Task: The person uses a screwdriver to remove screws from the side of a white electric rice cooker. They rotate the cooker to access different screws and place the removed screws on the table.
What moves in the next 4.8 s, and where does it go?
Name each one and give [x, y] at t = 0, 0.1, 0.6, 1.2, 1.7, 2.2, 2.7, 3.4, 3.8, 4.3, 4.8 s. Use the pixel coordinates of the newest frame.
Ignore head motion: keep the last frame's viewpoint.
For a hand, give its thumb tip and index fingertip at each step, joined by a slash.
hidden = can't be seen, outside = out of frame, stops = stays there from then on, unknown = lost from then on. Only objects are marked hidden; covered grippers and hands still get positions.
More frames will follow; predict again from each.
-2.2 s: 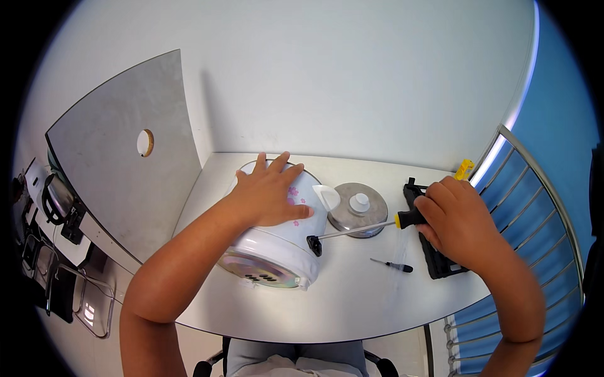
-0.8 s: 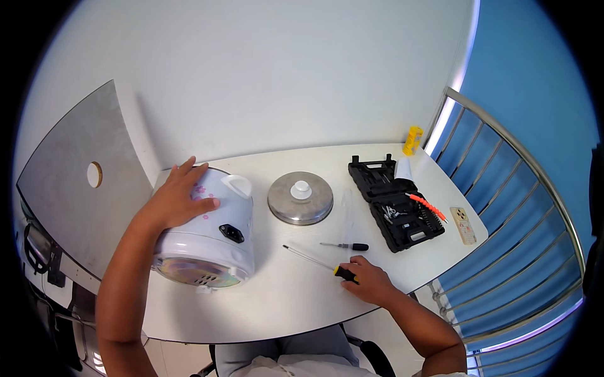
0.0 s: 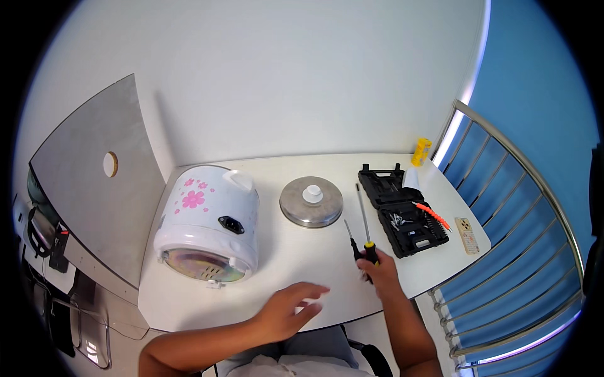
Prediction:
white rice cooker with pink flowers: [208, 224] [208, 224] [208, 224] [208, 224] [208, 224] [208, 224] [212, 225] [218, 229] [216, 230] [217, 232] [225, 232]
long screwdriver with black and yellow handle: [367, 234] [357, 246] [362, 241] [426, 196] [357, 252] [449, 214] [415, 178] [312, 242] [306, 237] [316, 242] [336, 250]
small black screwdriver: [354, 245] [340, 258] [341, 268] [420, 206] hidden hidden hidden hidden hidden hidden hidden
clear plastic sleeve: [347, 236] [328, 233] [336, 226] [334, 246] [374, 183] hidden hidden hidden hidden hidden hidden
left hand: [320, 304]/[326, 285] [332, 269]/[339, 264] [334, 267]/[337, 270] [332, 280]/[332, 273] [330, 239]/[342, 232] [214, 341]/[242, 295] [223, 208]/[211, 181] [230, 221]/[235, 190] [232, 223]/[235, 190] [242, 226]/[244, 194] [256, 231]/[259, 198]
right hand: [358, 263]/[362, 254] [343, 276]/[344, 267] [347, 269]/[348, 260] [424, 216]/[428, 214] [353, 282]/[357, 255] [461, 229]/[462, 224] [423, 194]/[423, 184] [360, 254]/[347, 232] [356, 249]/[343, 227] [366, 254]/[351, 231] [380, 261]/[369, 240]

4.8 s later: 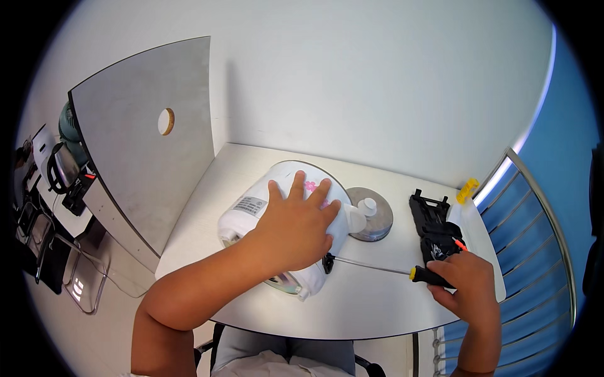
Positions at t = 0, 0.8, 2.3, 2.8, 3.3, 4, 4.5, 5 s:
white rice cooker with pink flowers: [285, 228] [312, 236] [326, 240] [318, 237] [312, 229] [315, 230] [317, 232] [323, 234]
long screwdriver with black and yellow handle: [396, 271] [393, 296] [393, 314] [391, 305] [392, 297] [399, 297] [393, 296] [390, 298]
left hand: [322, 235]/[332, 202] [319, 251]/[318, 201] [338, 241]/[322, 182] [326, 227]/[309, 173] [319, 212]/[304, 167] unknown
right hand: [432, 289]/[431, 268] [424, 314]/[421, 298] [419, 331]/[429, 317] [418, 326]/[424, 311] [425, 320]/[431, 297] [431, 318]/[437, 297] [427, 316]/[432, 299] [418, 316]/[427, 300]

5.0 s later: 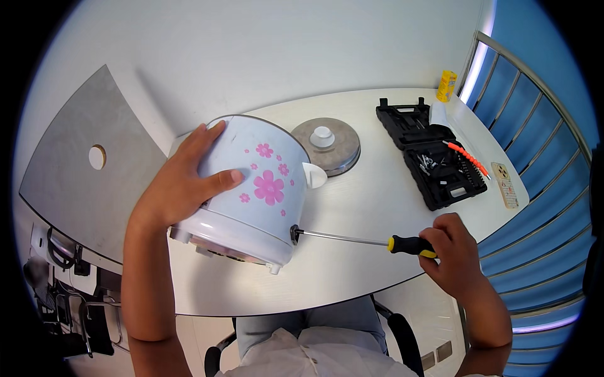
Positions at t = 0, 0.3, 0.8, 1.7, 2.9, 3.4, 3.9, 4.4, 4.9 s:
white rice cooker with pink flowers: [245, 192] [248, 191] [249, 192] [253, 189] [243, 193] [240, 192] [237, 191] [234, 191] [216, 190]
long screwdriver with black and yellow handle: [374, 242] [372, 242] [369, 249] [311, 190] [279, 204] [294, 192] [286, 192] [347, 168] [346, 177]
right hand: [420, 257]/[423, 236] [413, 257]/[419, 237] [403, 266]/[412, 250] [323, 245]/[328, 231] [306, 236]/[311, 222] [307, 234]/[315, 221] [305, 234]/[311, 223] [368, 202]/[372, 196] [373, 203]/[378, 195]

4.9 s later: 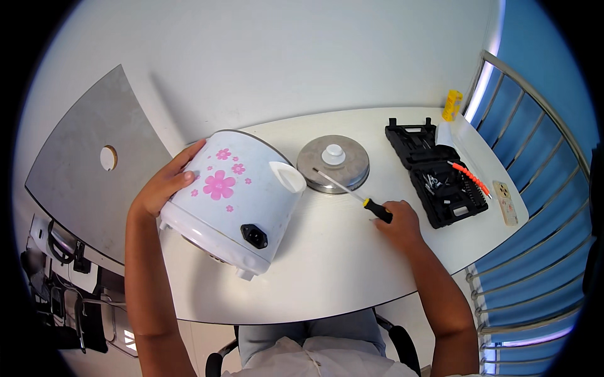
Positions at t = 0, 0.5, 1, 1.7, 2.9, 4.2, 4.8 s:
white rice cooker with pink flowers: [231, 203] [230, 200] [232, 201] [240, 204] [245, 205] [240, 204] [240, 203]
long screwdriver with black and yellow handle: [354, 194] [337, 266] [343, 262] [361, 267] [363, 269] [362, 261] [362, 261]
left hand: [196, 175]/[205, 145] [193, 174]/[203, 145] [200, 175]/[206, 143] [221, 178]/[219, 143] [232, 184]/[223, 142] [225, 181]/[218, 142] [222, 179]/[217, 142]
right hand: [378, 220]/[383, 213] [378, 283]/[376, 263] [383, 282]/[381, 261] [409, 288]/[407, 259] [402, 293]/[404, 278] [404, 287]/[408, 263] [414, 279]/[409, 256]

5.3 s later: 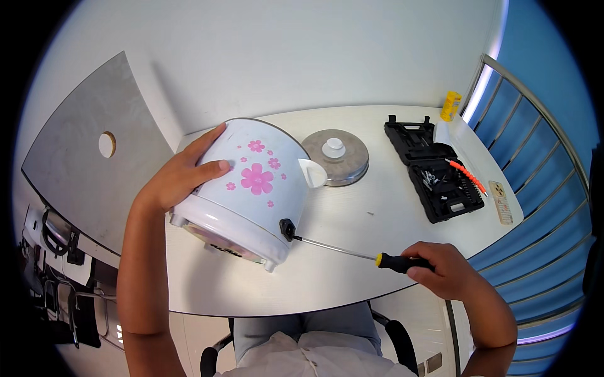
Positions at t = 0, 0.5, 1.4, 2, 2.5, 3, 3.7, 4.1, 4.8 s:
right hand: [404, 281]/[407, 259] [402, 283]/[411, 265] [412, 266]/[417, 251] [414, 271]/[407, 246] [410, 274]/[413, 254] [415, 270]/[417, 251] [412, 262]/[412, 246] [404, 276]/[411, 254] [409, 270]/[411, 244]

